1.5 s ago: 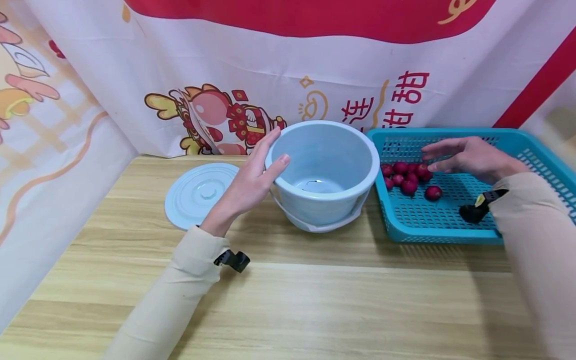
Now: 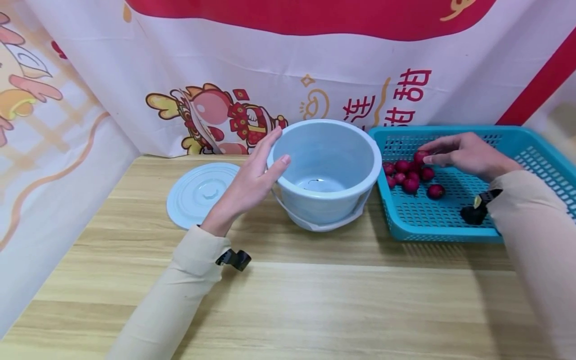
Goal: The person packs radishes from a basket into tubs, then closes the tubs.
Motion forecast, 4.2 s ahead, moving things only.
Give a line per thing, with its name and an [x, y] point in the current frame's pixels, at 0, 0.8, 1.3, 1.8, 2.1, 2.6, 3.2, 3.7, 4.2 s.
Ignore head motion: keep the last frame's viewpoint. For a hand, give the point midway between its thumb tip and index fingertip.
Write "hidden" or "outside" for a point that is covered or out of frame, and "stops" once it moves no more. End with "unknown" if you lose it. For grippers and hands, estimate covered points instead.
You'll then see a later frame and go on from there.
red radish: [420, 157] [400, 130] [375, 112] [342, 120] [332, 131] [326, 145] [326, 153] [326, 154] [325, 171]
right hand: [414, 154] [396, 123] [372, 108] [338, 119] [328, 129] [322, 143] [321, 151] stops

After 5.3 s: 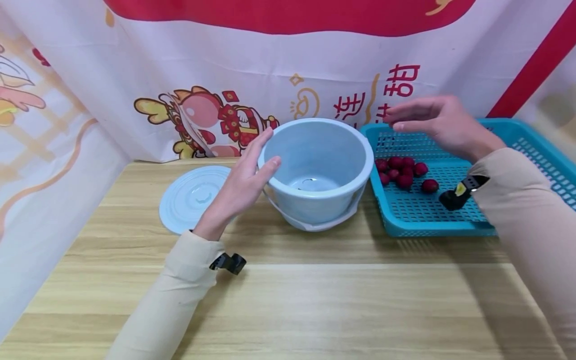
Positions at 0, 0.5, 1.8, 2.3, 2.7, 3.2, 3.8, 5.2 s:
red radish: [429, 186] [429, 186] [428, 186] [415, 168] [405, 153] [393, 130] [369, 115] [314, 139]
right hand: [385, 119] [411, 148] [421, 183] [409, 165] [398, 149] [389, 125] [367, 112] [313, 139]

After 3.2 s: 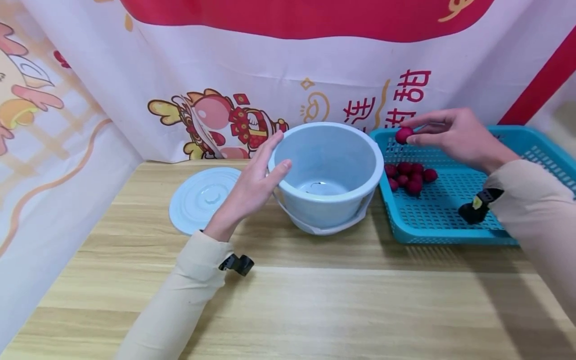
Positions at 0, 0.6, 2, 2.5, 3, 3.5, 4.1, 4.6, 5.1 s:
red radish: [404, 135] [381, 120] [328, 142] [327, 150] [327, 153] [327, 155] [338, 184] stops
right hand: [399, 129] [378, 116] [323, 142] [322, 152] [322, 154] [321, 157] [321, 157] [327, 143] [374, 123]

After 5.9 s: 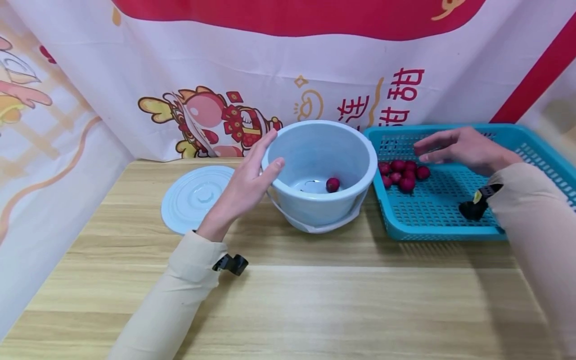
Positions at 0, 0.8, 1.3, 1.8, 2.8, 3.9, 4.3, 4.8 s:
red radish: [423, 173] [423, 173] [424, 174] [424, 158] [388, 119] [320, 143] [318, 151] [318, 152]
right hand: [411, 152] [420, 165] [419, 169] [419, 152] [385, 114] [314, 140] [313, 147] [313, 149]

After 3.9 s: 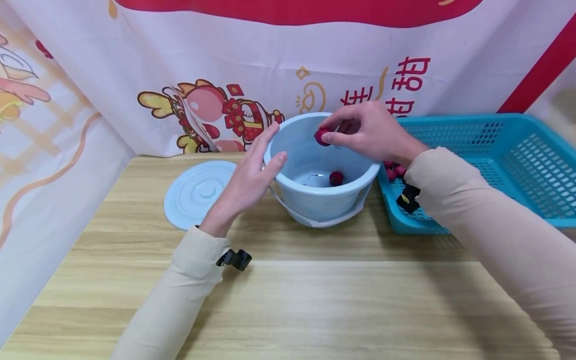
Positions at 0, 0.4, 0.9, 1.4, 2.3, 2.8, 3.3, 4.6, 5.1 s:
red radish: [323, 137] [321, 145] [321, 146] [323, 174] stops
red radish: [412, 178] [412, 178] [412, 178] [412, 178] [412, 178] [412, 178] [413, 178] [393, 135] [374, 106]
right hand: [317, 134] [315, 142] [315, 144] [318, 141] [394, 137] [406, 168] [405, 175] [385, 128] [370, 102]

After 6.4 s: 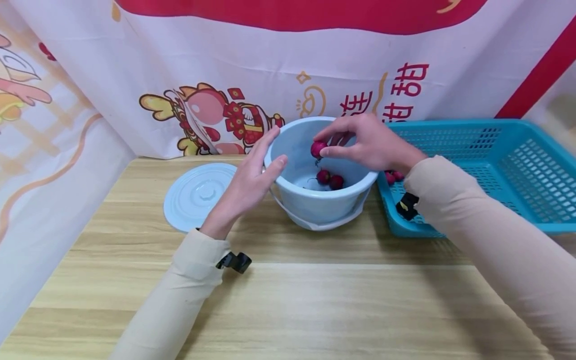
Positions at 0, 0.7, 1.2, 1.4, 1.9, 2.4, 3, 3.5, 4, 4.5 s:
red radish: [319, 149] [321, 154] [317, 181] [317, 181] hidden hidden hidden hidden hidden hidden
red radish: [417, 174] [417, 174] [417, 174] [417, 174] [417, 174] [417, 174] [417, 174] [417, 174] [416, 174] [415, 161]
right hand: [315, 147] [315, 153] [315, 151] [320, 142] [371, 120] [403, 135] [411, 158] [414, 167] [408, 170] [408, 155]

